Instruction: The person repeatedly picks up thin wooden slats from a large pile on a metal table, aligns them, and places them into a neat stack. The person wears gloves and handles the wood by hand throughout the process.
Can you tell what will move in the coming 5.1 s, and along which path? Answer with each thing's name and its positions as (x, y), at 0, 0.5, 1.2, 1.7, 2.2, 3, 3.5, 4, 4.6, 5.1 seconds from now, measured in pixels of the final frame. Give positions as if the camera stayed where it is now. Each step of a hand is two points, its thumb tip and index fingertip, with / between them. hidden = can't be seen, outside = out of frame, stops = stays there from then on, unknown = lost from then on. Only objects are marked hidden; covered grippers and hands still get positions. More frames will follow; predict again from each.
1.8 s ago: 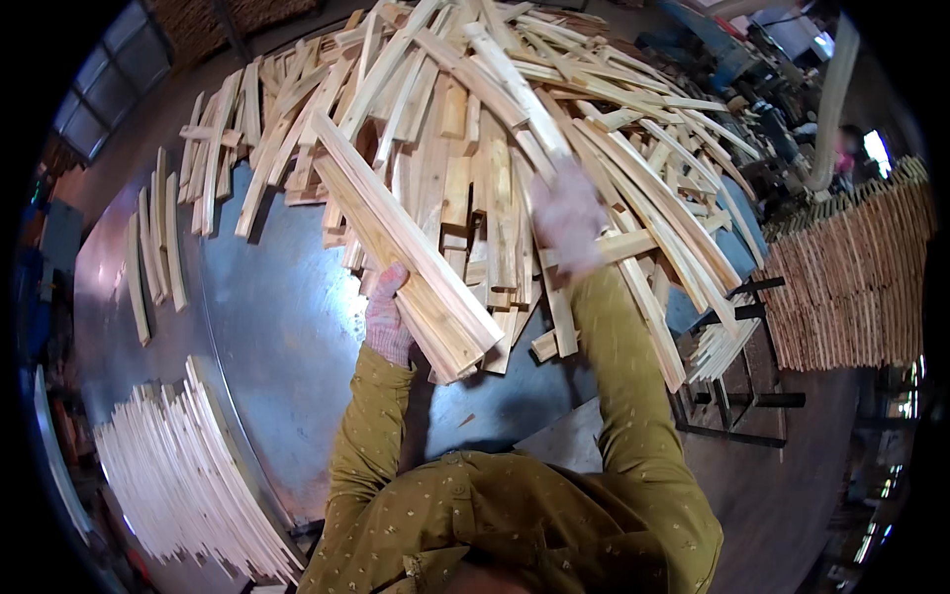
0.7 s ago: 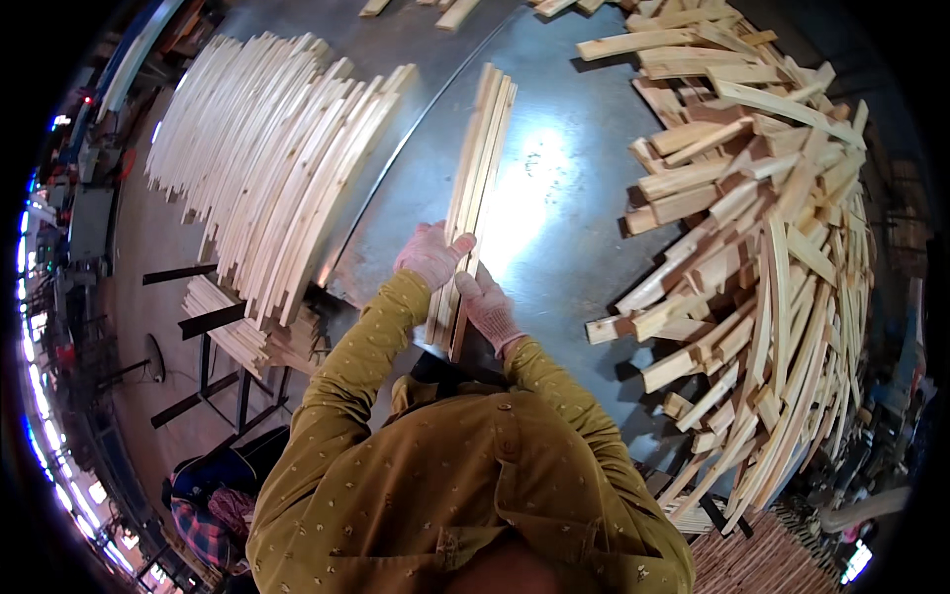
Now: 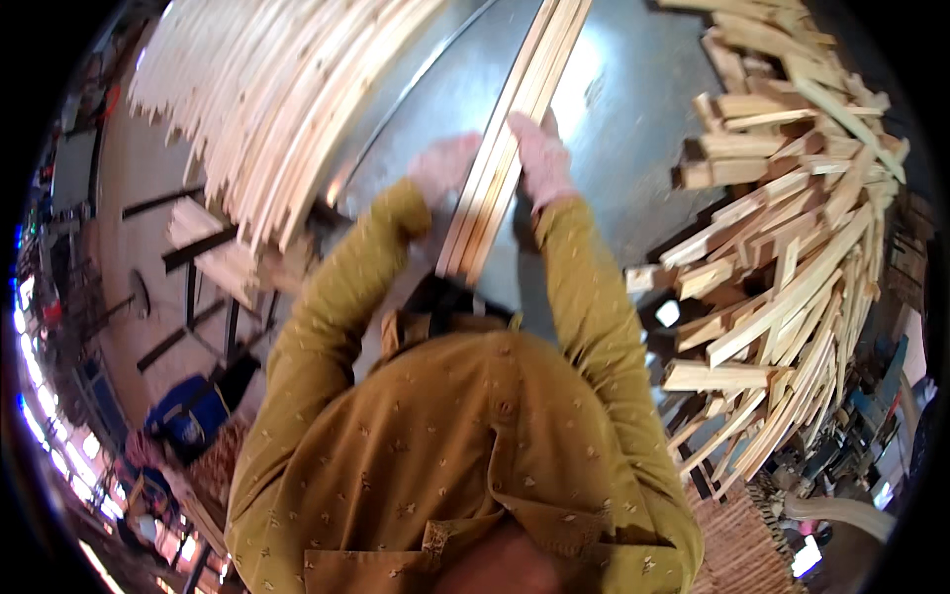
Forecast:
bundle of pale wooden slats: (512, 126) (486, 126) (351, 87) stops
flat tan wooden slat: hidden hidden (712, 89) (622, 47) (707, 92) (611, 31) (555, 134) (555, 134) (555, 134) (552, 5)
small bunch of wooden slats: hidden hidden (877, 141) (869, 150) (721, 115) (608, 36) (532, 31) (512, 73) (502, 114) (378, 9)
pale wooden slat: hidden hidden hidden hidden hidden (735, 196) (699, 245) (595, 128) (515, 124) hidden
left hand: (479, 164)/(477, 140) (491, 189)/(440, 142) (297, 76)/(262, 43) (599, 126)/(598, 114) (693, 87)/(705, 107) (609, 42)/(604, 39) (551, 75)/(528, 75) (479, 162)/(454, 128) (480, 179)/(495, 154) (370, 137)/(390, 115)
right hand: (518, 114)/(532, 105) (640, 239)/(691, 216) (643, 197)/(652, 171) (857, 149)/(881, 151) (804, 127)/(814, 132) (715, 222)/(758, 183) (615, 290)/(642, 274) (549, 143)/(605, 151) (476, 176)/(515, 158) (526, 113)/(561, 87)

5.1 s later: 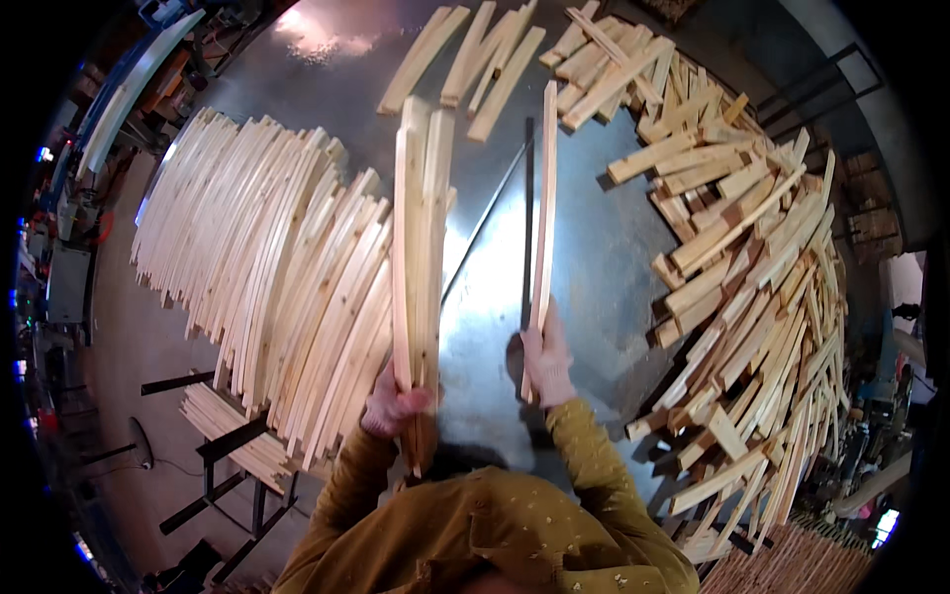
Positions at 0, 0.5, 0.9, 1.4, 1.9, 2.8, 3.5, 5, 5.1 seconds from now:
flat tan wooden slat: (543, 238) (485, 116) (423, 75) (401, 23) hidden hidden hidden hidden hidden
small bunch of wooden slats: (419, 282) (376, 216) (325, 211) (409, 191) (474, 316) (473, 342) stops
pale wooden slat: hidden hidden hidden hidden hidden (711, 401) (557, 377) (491, 334) (501, 328)
knotty tan wooden slat: hidden hidden hidden hidden hidden (800, 439) (654, 422) (561, 367) (561, 367)
left hand: (427, 393)/(430, 360) (391, 342)/(406, 330) (363, 309)/(377, 306) (433, 294)/(427, 259) (456, 403)/(429, 369) (744, 441)/(745, 418) (565, 424)/(556, 424) (472, 427)/(431, 389) (473, 426)/(433, 388)
right hand: (530, 330)/(553, 298) (474, 175)/(481, 160) (426, 101)/(438, 94) (441, 175)/(438, 170) (613, 382)/(655, 339) (743, 464)/(769, 411) (644, 418)/(627, 415) (782, 417)/(785, 392) (771, 421)/(774, 392)

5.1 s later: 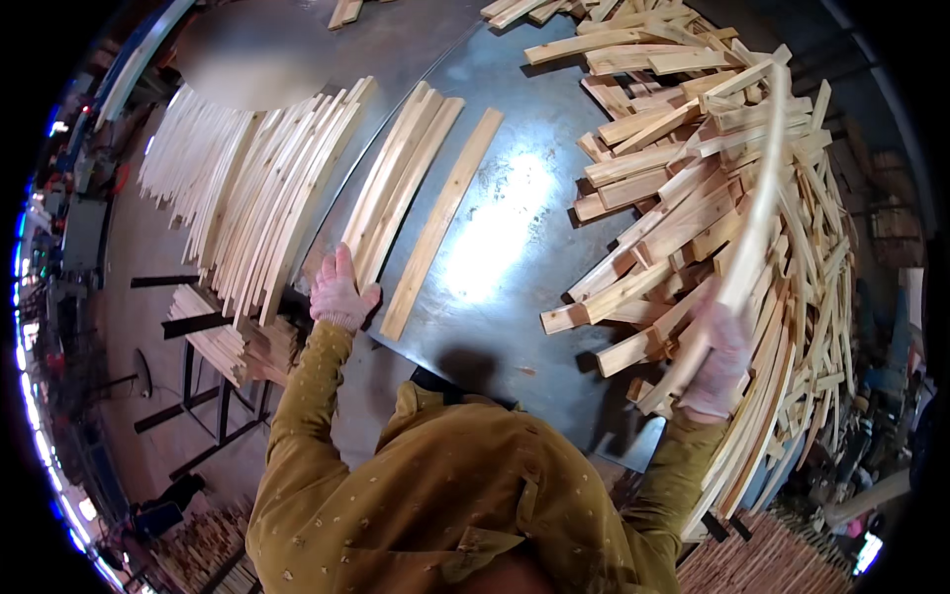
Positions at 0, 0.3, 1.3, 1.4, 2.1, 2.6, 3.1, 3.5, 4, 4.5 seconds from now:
small bunch of wooden slats: (386, 186) (386, 186) (386, 186) (386, 186) (386, 186) (390, 218) (395, 220) (383, 244) (431, 230) (420, 237)
pale wooden slat: (405, 199) (417, 210) (380, 210) (380, 210) hidden hidden hidden hidden hidden hidden
knotty tan wooden slat: (439, 220) (439, 220) (430, 205) (434, 205) (192, 221) (167, 377) hidden hidden hidden hidden
long pale wooden slat: (754, 245) (553, 173) (507, 218) (507, 218) (409, 220) hidden hidden hidden hidden hidden
knotty pale wooden slat: hidden hidden (484, 213) (462, 209) (226, 204) (186, 378) hidden hidden hidden hidden
thin tan wooden slat: hidden hidden hidden hidden hidden hidden hidden hidden (424, 206) (199, 228)
left hand: (372, 294)/(335, 250) (412, 311)/(372, 255) (423, 294)/(403, 262) (429, 293)/(414, 263) (245, 300)/(230, 284) (211, 397)/(207, 405) (203, 366)/(203, 374) (287, 282)/(281, 244) (412, 247)/(396, 230) (216, 301)/(205, 290)
right hand: (715, 303)/(725, 273) (517, 249)/(533, 221) (441, 320)/(475, 288) (422, 331)/(448, 298) (392, 267)/(412, 248) (373, 213)/(432, 205) (406, 226)/(416, 224) (409, 251)/(384, 234) (411, 262)/(460, 257) (409, 254)/(456, 228)

